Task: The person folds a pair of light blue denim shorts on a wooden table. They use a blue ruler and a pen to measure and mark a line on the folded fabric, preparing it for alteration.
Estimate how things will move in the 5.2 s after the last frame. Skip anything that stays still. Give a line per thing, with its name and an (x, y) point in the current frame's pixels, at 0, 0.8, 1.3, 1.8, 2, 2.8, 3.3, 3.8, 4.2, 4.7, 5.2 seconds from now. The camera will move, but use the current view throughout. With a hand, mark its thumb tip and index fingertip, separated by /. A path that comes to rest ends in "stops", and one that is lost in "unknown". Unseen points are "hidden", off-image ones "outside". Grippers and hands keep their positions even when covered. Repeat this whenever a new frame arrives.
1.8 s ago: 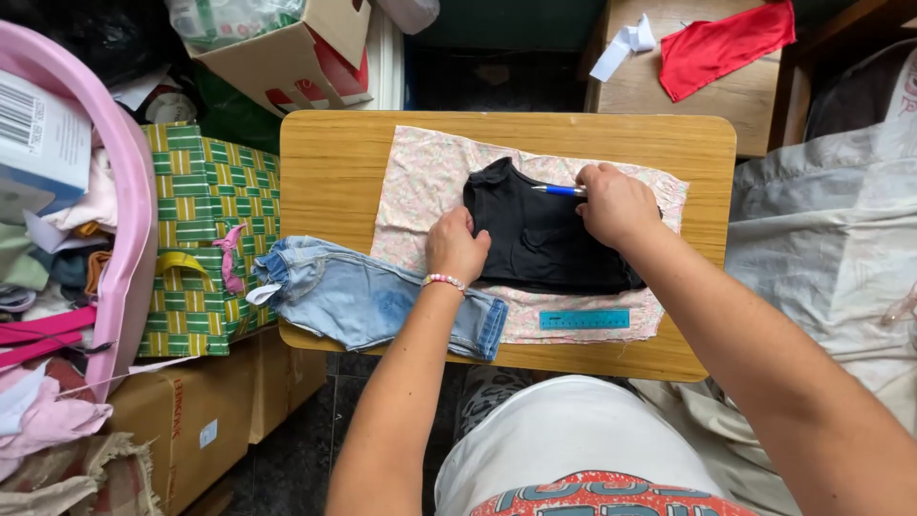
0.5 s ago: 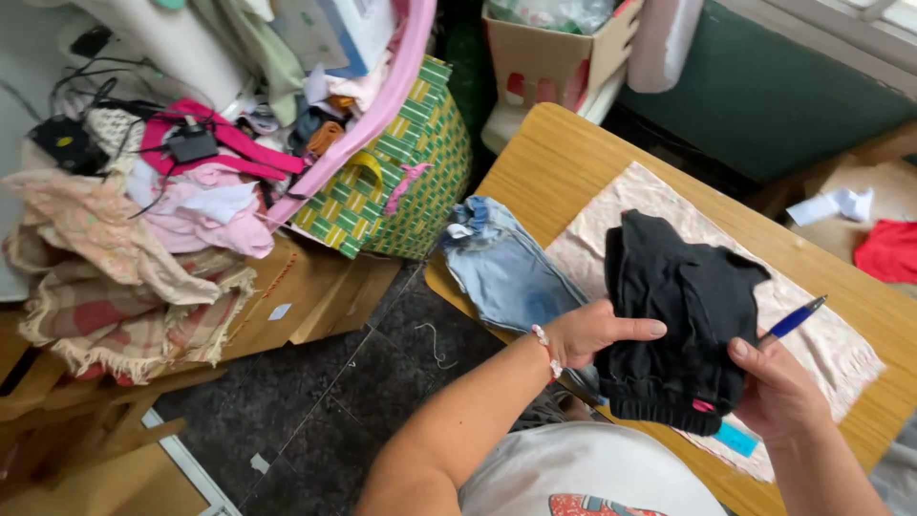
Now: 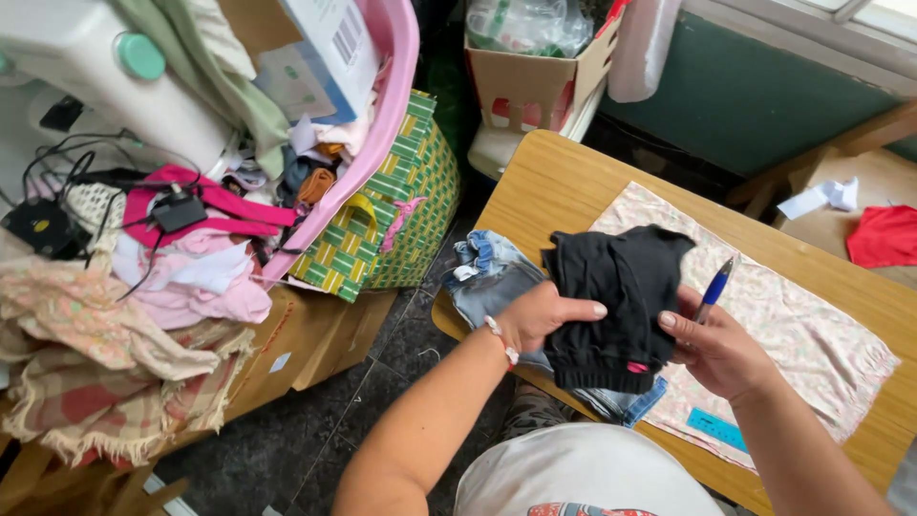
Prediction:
light blue denim pants: (504, 294) (504, 294) (504, 294) (534, 321) (542, 323) (667, 369) (733, 371) (676, 345) (691, 342) (685, 345) (689, 354)
black shorts: (613, 305) (647, 168) (654, 219) stops
pink floral cloth: (745, 308) (745, 308) (745, 308) (745, 308) (745, 308) (824, 348) (743, 259) (564, 177) stops
blue and silver pen: (712, 294) (789, 421) (720, 430) (760, 417) (809, 406) outside outside (672, 417) (872, 387) (769, 384) (793, 375)
teal plastic ruler: (718, 429) (718, 429) (714, 418) (746, 403) (790, 449) (895, 463) (857, 449) (798, 472) outside (868, 486) (908, 454)
left hand: (604, 310)/(615, 293) (557, 224)/(572, 187) (573, 346)/(591, 326) (580, 337)/(587, 331) (591, 340)/(593, 337) (726, 396)/(761, 349) (627, 280)/(758, 233) (616, 329)/(643, 280) (590, 323)/(607, 317) (629, 376)/(676, 334) (637, 290)/(636, 295)
right hand: (663, 321)/(655, 294) (775, 422)/(779, 412) (710, 438)/(724, 412) (752, 423)/(745, 407) (788, 411)/(794, 393) outside (847, 394)/(845, 364) (668, 434)/(673, 384) (867, 407)/(907, 370) (766, 403)/(786, 362) (795, 390)/(802, 378)

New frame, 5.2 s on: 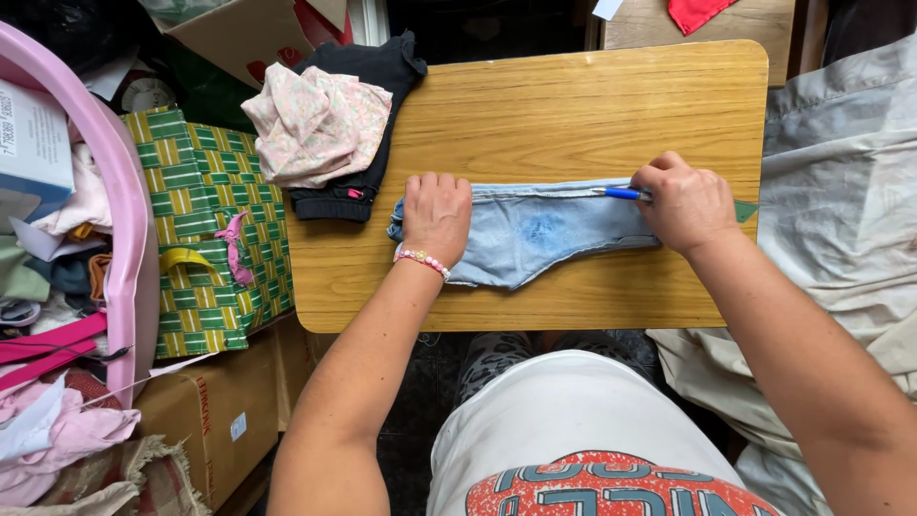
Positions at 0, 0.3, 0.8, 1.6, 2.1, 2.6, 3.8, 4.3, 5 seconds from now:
light blue denim pants: (527, 229) (526, 229) (526, 232) (524, 235) (522, 235) (532, 236) (502, 240) (495, 243) (506, 241)
blue and silver pen: (628, 193) (621, 201) (638, 210) (646, 196) (659, 153) (648, 146) (652, 162) stops
teal plastic ruler: (744, 211) (737, 199) (760, 201) hidden hidden (673, 153) (697, 180) stops
left hand: (457, 195)/(458, 200) (456, 198)/(456, 201) (427, 211)/(442, 212) (416, 206)/(435, 211) (480, 202)/(471, 195) (547, 202)/(536, 202) (606, 227)/(598, 227) (595, 253)/(591, 256) (603, 226)/(603, 223)
right hand: (642, 203)/(643, 188) (642, 197)/(647, 198) (652, 205)/(674, 203) (638, 211)/(649, 215) (654, 171)/(681, 160) (653, 175)/(656, 165) (622, 237)/(627, 241) (626, 256)/(625, 262) (642, 261)/(629, 262)

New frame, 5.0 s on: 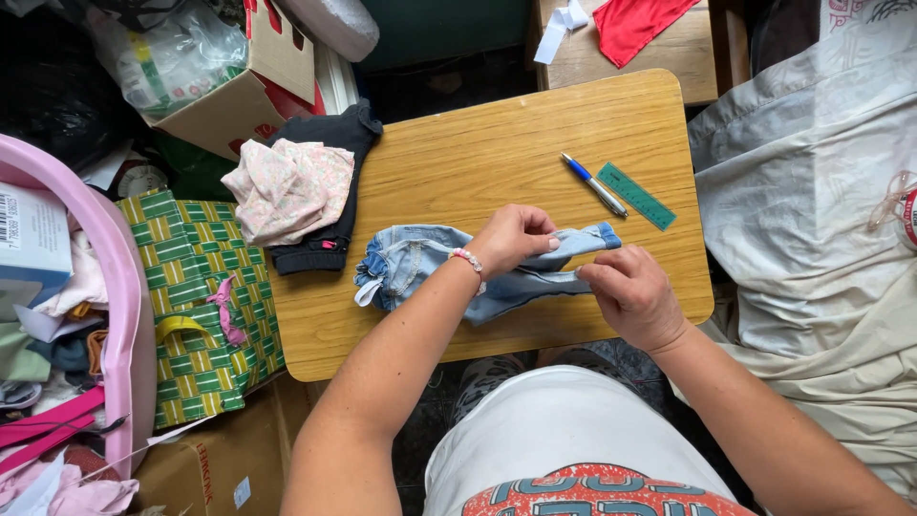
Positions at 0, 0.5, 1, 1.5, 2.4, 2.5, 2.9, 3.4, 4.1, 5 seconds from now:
light blue denim pants: (466, 269) (421, 256) (364, 270) (510, 293) (466, 291) (463, 292) (458, 294) (461, 293) (451, 294) (451, 296)
left hand: (556, 245)/(557, 242) (346, 154)/(343, 156) (75, 254)/(98, 265) (527, 253)/(536, 252) (537, 278)/(558, 255) (556, 275)/(560, 257) (557, 272)/(557, 257) (552, 255)/(556, 253) (540, 273)/(556, 255) (566, 275)/(575, 260)
right hand: (593, 272)/(580, 274) (605, 263)/(595, 256) (655, 242)/(647, 260) (544, 261)/(542, 251) (588, 269)/(588, 239) (581, 273)/(579, 240) (570, 278)/(585, 250) (569, 272)/(571, 269) (586, 269)/(591, 261) (575, 264)/(569, 247)

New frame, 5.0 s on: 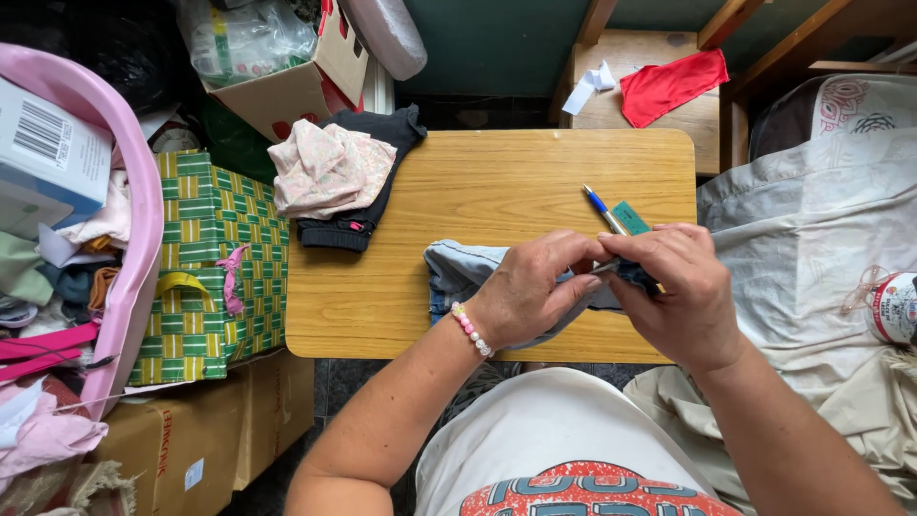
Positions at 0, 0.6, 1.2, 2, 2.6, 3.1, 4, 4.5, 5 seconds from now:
light blue denim pants: (487, 280) (603, 266) (611, 259) (635, 241) (617, 218) (581, 206) (583, 206) (592, 219) (567, 246)
left hand: (597, 276)/(608, 263) (511, 241)/(513, 250) (531, 273)/(494, 276) (515, 268)/(497, 264) (511, 269)/(501, 245) (555, 254)/(502, 216) (544, 247)/(526, 248) (477, 257)/(470, 252) (445, 261)/(429, 265)
right hand: (605, 269)/(605, 249) (682, 223)/(690, 214) (713, 190)/(735, 171) (777, 167)/(793, 154) (740, 155)/(746, 142) (649, 163)/(653, 146) (662, 162)/(663, 150) (726, 159)/(738, 141) (719, 200)/(731, 184)

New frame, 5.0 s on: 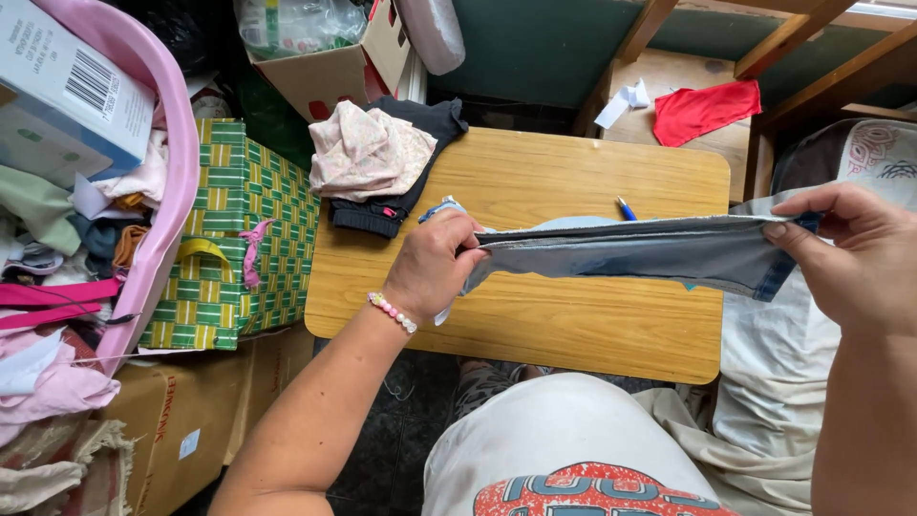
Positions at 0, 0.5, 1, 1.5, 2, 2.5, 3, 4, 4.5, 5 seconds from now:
light blue denim pants: (609, 251) (589, 286) (559, 287) (521, 297) (526, 293) (525, 296) (524, 294) (516, 293) (524, 296) (522, 298)
left hand: (483, 253)/(469, 254) (452, 278)/(463, 252) (430, 278)/(440, 275) (435, 256)/(436, 245) (514, 260)/(508, 265) (510, 274)/(509, 264) (516, 261)/(510, 252) (485, 251)/(482, 246) (540, 287)/(556, 280) (535, 330)/(565, 289)
right hand: (767, 221)/(782, 207) (725, 267)/(728, 260) (702, 256)/(707, 253) (626, 286)/(638, 284) (568, 273)/(569, 269) (559, 279)/(560, 272) (558, 271)/(565, 269) (561, 271)/(574, 271) (563, 272)/(577, 271) (611, 290)/(614, 288)

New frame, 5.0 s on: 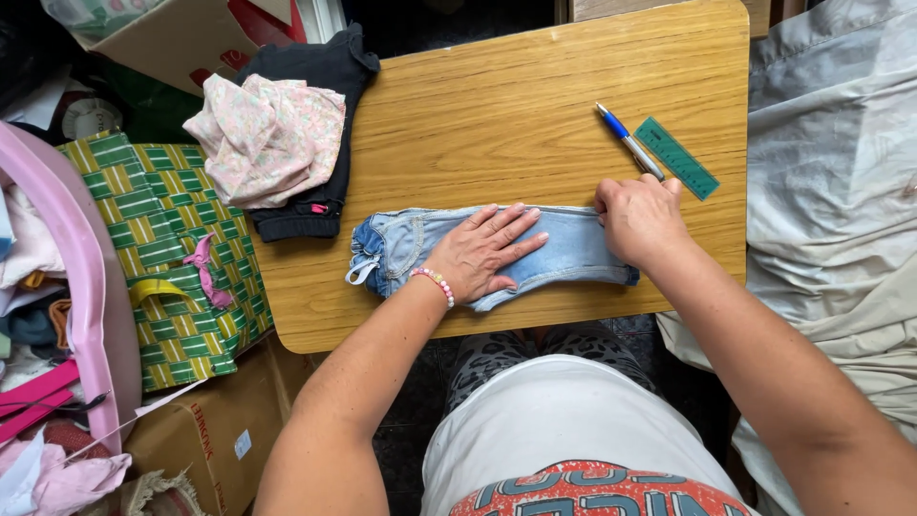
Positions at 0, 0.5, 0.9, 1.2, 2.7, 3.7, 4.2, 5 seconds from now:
light blue denim pants: (502, 255) (505, 254) (501, 254) (501, 253) (516, 243) stops
left hand: (522, 294)/(547, 237) (523, 295)/(549, 241) (522, 296)/(548, 242) (522, 297)/(550, 240) (532, 269)/(556, 223) (530, 297)/(555, 232) stops
right hand: (604, 217)/(607, 214) (607, 225)/(613, 221) (616, 220)/(613, 210) (582, 260)/(581, 246) (504, 345)/(492, 313) (510, 323)/(518, 323) (626, 239)/(619, 237) (640, 237)/(649, 217)

